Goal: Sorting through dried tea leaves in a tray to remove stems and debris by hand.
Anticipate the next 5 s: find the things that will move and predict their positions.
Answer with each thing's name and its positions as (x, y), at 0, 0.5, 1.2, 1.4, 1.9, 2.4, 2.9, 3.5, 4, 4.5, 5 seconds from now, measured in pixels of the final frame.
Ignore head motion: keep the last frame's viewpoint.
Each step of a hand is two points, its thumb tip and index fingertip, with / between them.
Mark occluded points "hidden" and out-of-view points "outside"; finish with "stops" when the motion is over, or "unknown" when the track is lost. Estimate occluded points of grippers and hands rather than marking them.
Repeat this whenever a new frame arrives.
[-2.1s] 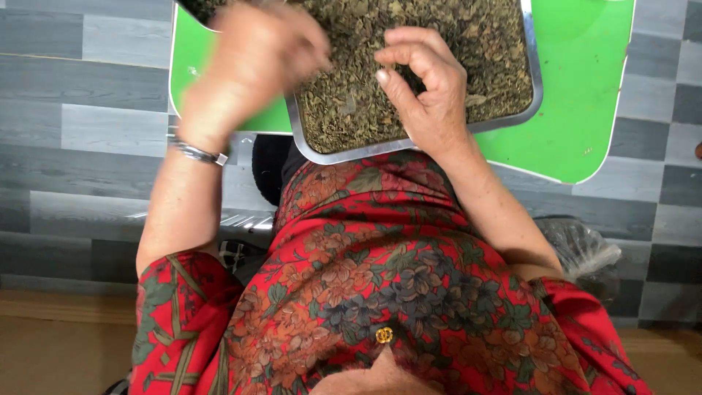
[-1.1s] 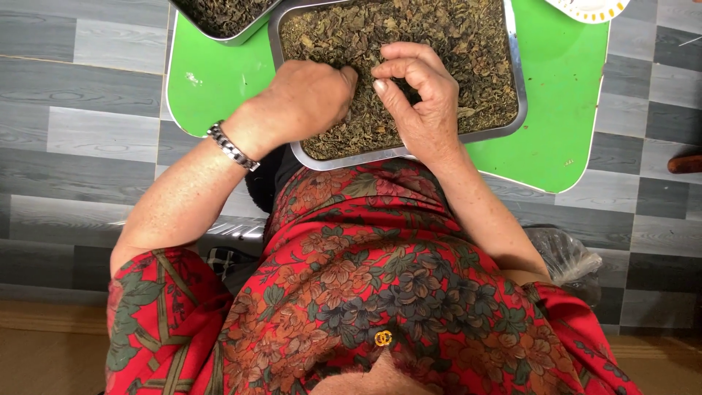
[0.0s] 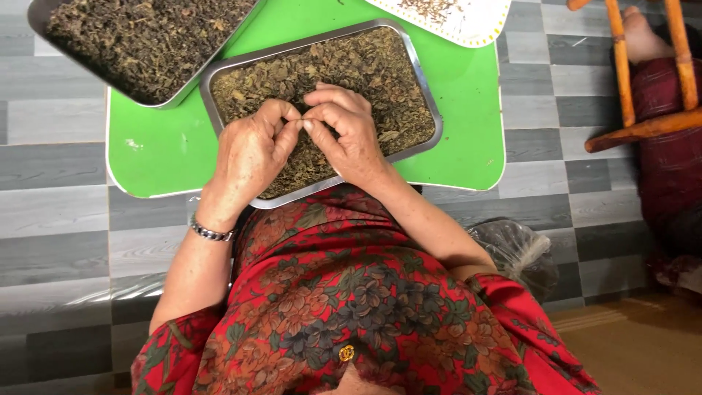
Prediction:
left hand: (292, 124)/(293, 124) (297, 128)/(299, 130) (284, 121)/(290, 127) (217, 84)/(217, 93) (122, 25)/(104, 70) (280, 169)/(277, 156) (268, 134)/(270, 131) (252, 125)/(275, 133) (280, 128)/(291, 137) (289, 137)/(284, 133) (297, 139)/(311, 143)
right hand: (305, 120)/(304, 124) (307, 123)/(307, 132) (308, 120)/(306, 130) (307, 121)/(308, 127) (305, 122)/(306, 121) (302, 122)/(305, 119) (311, 150)/(311, 139) (315, 139)/(314, 134) (324, 135)/(315, 135) (319, 136)/(314, 130) (318, 137)/(314, 129)

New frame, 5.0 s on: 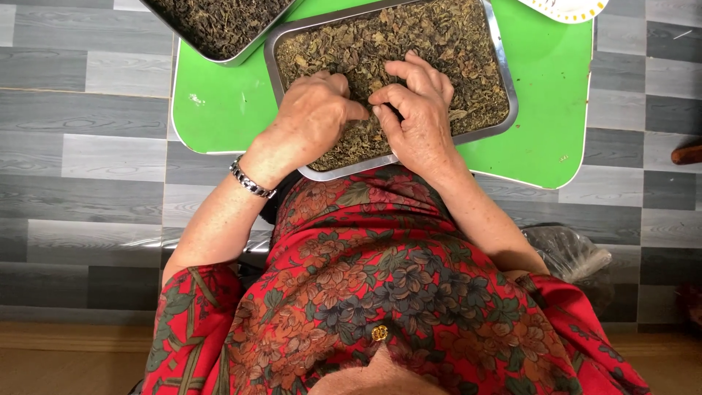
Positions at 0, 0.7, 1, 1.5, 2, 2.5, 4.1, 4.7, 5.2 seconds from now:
left hand: (355, 109)/(368, 115) (365, 121)/(357, 124) (355, 113)/(355, 117) (348, 89)/(344, 102) (338, 85)/(337, 98) (313, 87)/(310, 95) (314, 95)/(315, 91) (306, 99)/(306, 91) (332, 136)/(334, 135)
right hand: (376, 109)/(374, 100) (378, 109)/(375, 102) (378, 108)/(376, 99) (374, 104)/(375, 97) (367, 104)/(368, 100) (352, 128)/(358, 138) (344, 117)/(335, 116) (346, 108)/(345, 112) unknown

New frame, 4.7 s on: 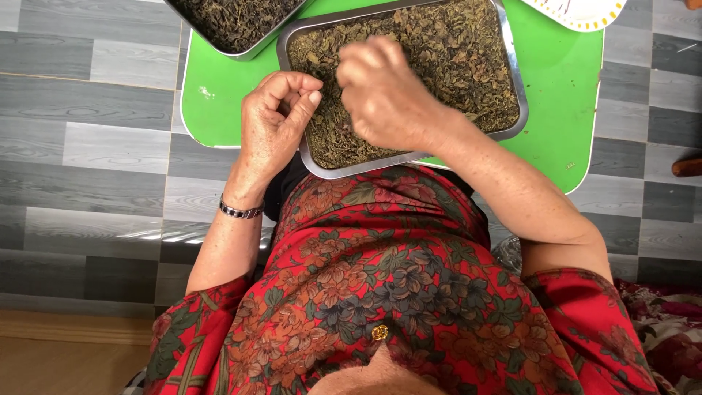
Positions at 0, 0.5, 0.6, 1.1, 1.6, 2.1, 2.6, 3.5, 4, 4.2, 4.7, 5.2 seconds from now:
left hand: (318, 94)/(318, 87) (343, 132)/(345, 131) (355, 146)/(353, 142) (364, 175)/(345, 123) (353, 165)/(313, 99) (352, 165)/(308, 98) (352, 164)/(309, 97) (353, 166)/(313, 99) (353, 165)/(313, 99) stops

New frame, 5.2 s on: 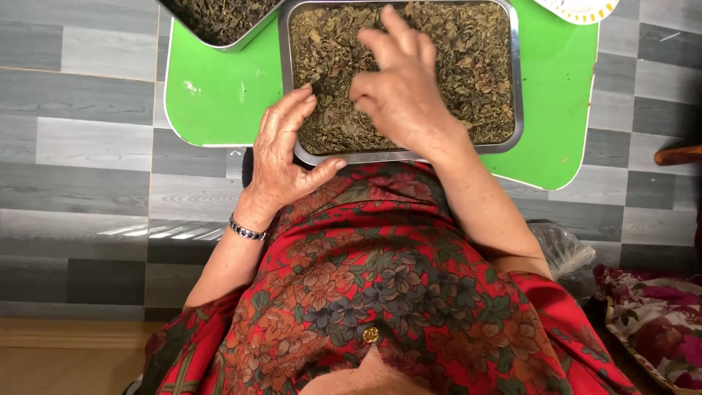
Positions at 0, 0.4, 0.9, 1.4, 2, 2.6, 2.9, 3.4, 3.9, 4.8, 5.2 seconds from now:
left hand: (345, 161)/(312, 99) (346, 161)/(312, 100) (345, 165)/(330, 138) (341, 169)/(321, 106) (343, 165)/(318, 95) (344, 168)/(322, 103) (339, 162)/(323, 119) (341, 170)/(313, 94) (342, 168)/(319, 102) (331, 170)/(320, 106) (325, 101)/(317, 112)
right hand: (353, 102)/(360, 110) (346, 139)/(326, 135) (376, 115)/(356, 124) (373, 108)/(352, 111) (356, 147)/(312, 158) (365, 121)/(338, 106) (366, 121)/(344, 126) (364, 119)/(324, 112) (373, 126)/(340, 121) (360, 107)/(352, 100) (365, 109)/(357, 98)

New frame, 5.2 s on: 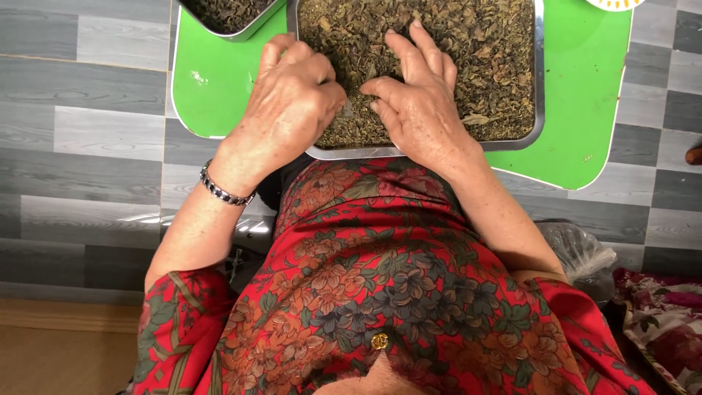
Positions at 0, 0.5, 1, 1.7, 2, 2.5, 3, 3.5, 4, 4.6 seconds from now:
left hand: (334, 93)/(326, 104) (338, 99)/(337, 98) (343, 81)/(340, 85) outside (323, 57)/(309, 59) (329, 96)/(336, 97) (325, 98)/(332, 103) (334, 84)/(337, 87) (336, 99)/(340, 102) (337, 99)/(336, 98)
right hand: (376, 101)/(367, 90) (376, 105)/(366, 94) (379, 106)/(367, 93) (376, 116)/(367, 99) stops

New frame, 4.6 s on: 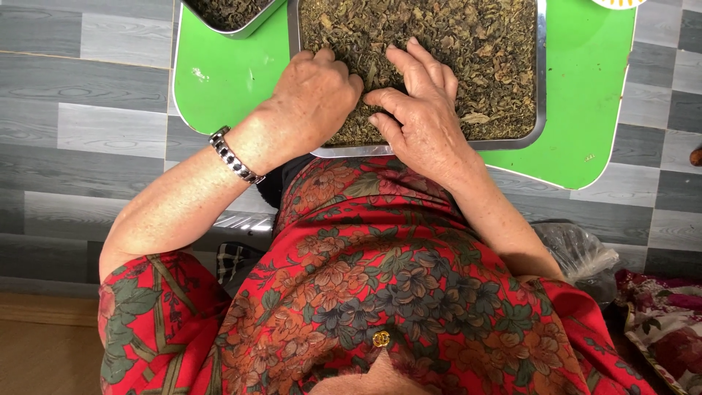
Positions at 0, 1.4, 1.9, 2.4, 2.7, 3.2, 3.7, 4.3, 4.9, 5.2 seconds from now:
left hand: (338, 98)/(337, 97) (321, 48)/(299, 52) unknown
right hand: (375, 117)/(369, 101) (374, 118)/(370, 101) (373, 108)/(366, 93) (370, 84)/(370, 69) (362, 80)/(338, 78) (370, 74)/(356, 77) (377, 78)/(366, 79) (367, 83)/(342, 88) (379, 78)/(361, 81) (381, 82)/(356, 85)

